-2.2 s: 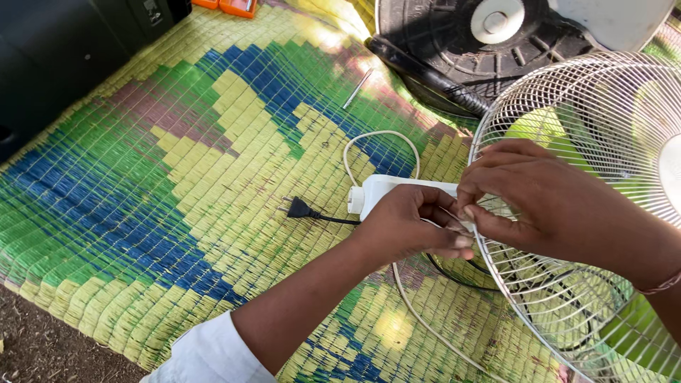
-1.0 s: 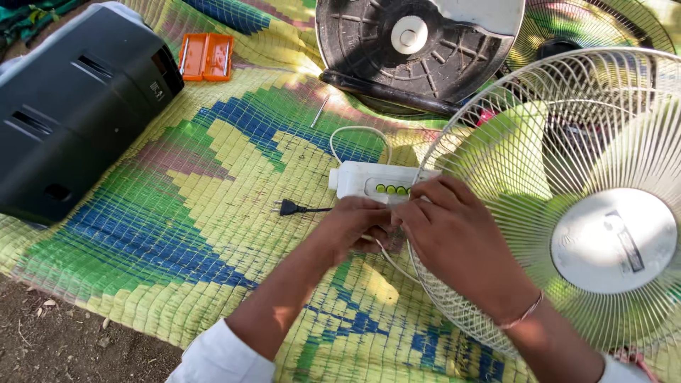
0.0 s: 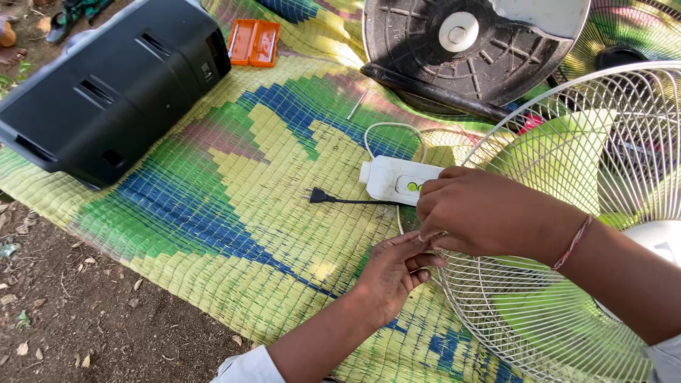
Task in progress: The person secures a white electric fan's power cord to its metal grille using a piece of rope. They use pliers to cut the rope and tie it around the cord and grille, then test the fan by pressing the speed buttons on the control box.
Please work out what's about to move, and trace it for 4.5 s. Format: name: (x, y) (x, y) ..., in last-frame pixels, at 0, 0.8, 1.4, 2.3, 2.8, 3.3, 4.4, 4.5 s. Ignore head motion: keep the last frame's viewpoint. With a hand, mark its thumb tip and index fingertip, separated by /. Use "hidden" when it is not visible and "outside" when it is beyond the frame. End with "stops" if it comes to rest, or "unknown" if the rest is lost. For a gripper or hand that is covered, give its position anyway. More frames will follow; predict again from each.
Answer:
white electric fan with green blades: (601, 213) (571, 201) (608, 202) (624, 237) (631, 242) (631, 245) (604, 273) (606, 269)
left hand: (423, 239)/(432, 239) (426, 236)/(432, 240) (423, 240)/(426, 242) (421, 239)/(427, 242) (429, 235)/(437, 235) (437, 240)/(448, 237) (437, 231)/(431, 243) (437, 234)/(430, 245)
right hand: (441, 254)/(427, 241) (418, 228)/(415, 220) (432, 240)/(426, 234) (449, 221)/(442, 206) (451, 245)/(452, 230) (454, 242)/(460, 229) (445, 229)/(437, 213) (445, 235)/(440, 205)

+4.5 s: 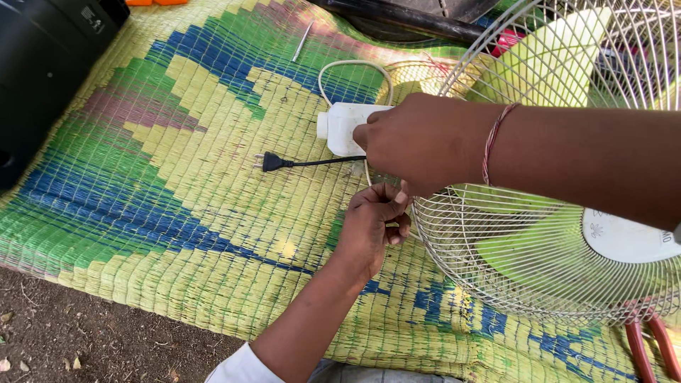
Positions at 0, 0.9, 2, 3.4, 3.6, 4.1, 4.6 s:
white electric fan with green blades: (585, 213) (575, 218) (541, 154) (592, 160) (592, 161) (583, 156) (643, 140)
left hand: (405, 192)/(398, 206) (408, 191)/(408, 186) (402, 166)/(403, 171) (400, 135)/(399, 145) (403, 125)/(404, 134) (391, 118)/(405, 132) (412, 109)/(412, 132)
right hand: (412, 195)/(404, 161) (419, 175)/(416, 165) (436, 110)/(416, 107) (638, 186)/(636, 185) (639, 185)/(637, 183) outside outside

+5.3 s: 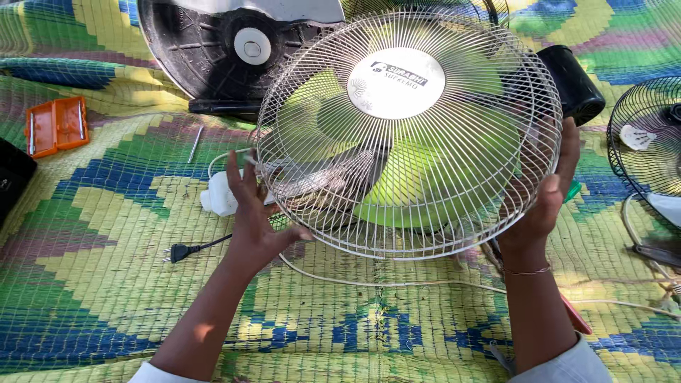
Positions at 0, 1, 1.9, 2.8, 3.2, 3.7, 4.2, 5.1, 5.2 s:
white electric fan with green blades: (399, 138) (402, 126) (397, 139) (412, 127) stops
long brown jute rope: (628, 281) (628, 281) (628, 281) (628, 281) (628, 281) outside outside (418, 276) (400, 276)
left hand: (303, 238)/(229, 155) (316, 218)/(270, 127) (265, 167)/(259, 140) (291, 211)/(271, 185) (418, 308)/(433, 305) (407, 293)/(422, 291) (410, 292)/(425, 289) (382, 261)/(389, 251) (378, 259)/(389, 250)
right hand: (557, 173)/(563, 121) (511, 192)/(555, 122) (560, 156)/(565, 130) (620, 265)/(613, 242) (607, 282)/(607, 258) outside outside (426, 292)/(408, 290) (411, 283)/(400, 278)

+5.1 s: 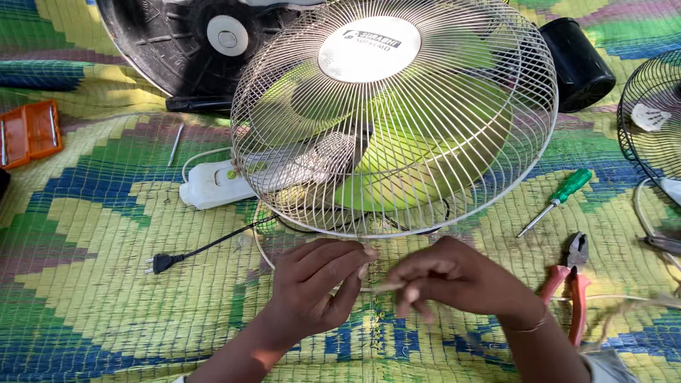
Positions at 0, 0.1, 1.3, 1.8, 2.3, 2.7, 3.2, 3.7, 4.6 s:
long brown jute rope: (392, 286) (370, 288) (439, 249) (454, 257) (450, 265) (480, 291) (483, 299) (478, 315) (446, 275)
left hand: (361, 266)/(365, 256) (356, 265)/(364, 257) (391, 239)/(397, 233) (410, 252)/(409, 233) (397, 262)/(394, 256) (433, 337)/(427, 332) (426, 276)/(418, 266) (405, 269)/(411, 264) (398, 270)/(397, 263)
right hand: (411, 294)/(392, 292) (394, 286)/(383, 280) (412, 248)/(403, 246) (412, 247)/(406, 234) (418, 251)/(413, 246) (420, 280)/(401, 272) (422, 296)/(420, 271) (439, 256)/(431, 243) (419, 262)/(403, 253)

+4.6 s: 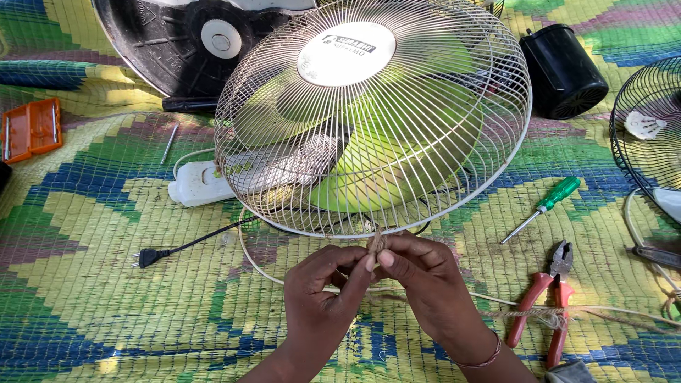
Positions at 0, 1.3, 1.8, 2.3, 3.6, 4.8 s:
long brown jute rope: (377, 255) (396, 263) (400, 270) (369, 256) (391, 273) (400, 265)
left hand: (368, 262)/(368, 255) (334, 259)/(350, 247) (386, 285)/(399, 267) (388, 279)/(385, 272) (375, 292)/(380, 286) (387, 289)/(401, 268)
right hand: (391, 256)/(377, 246) (433, 244)/(443, 240) (401, 326)/(388, 320) (400, 271)/(372, 260) (412, 299)/(402, 276) (400, 315)/(410, 300)

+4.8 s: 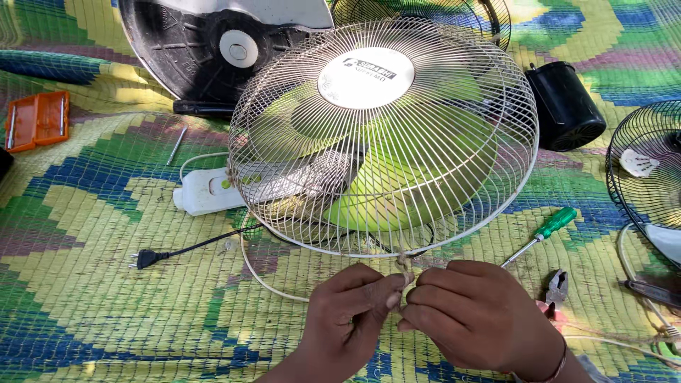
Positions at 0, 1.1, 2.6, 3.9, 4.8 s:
long brown jute rope: (405, 274) (404, 281) (407, 293) (418, 276) (423, 266)
left hand: (390, 298)/(406, 278) (394, 302)/(393, 292) (391, 297)/(398, 282) (388, 269)/(376, 305) (402, 278)/(424, 277)
right hand: (402, 324)/(413, 310) (421, 284)/(408, 274) (423, 297)/(416, 277) (444, 300)/(444, 312) (451, 294)/(454, 288)

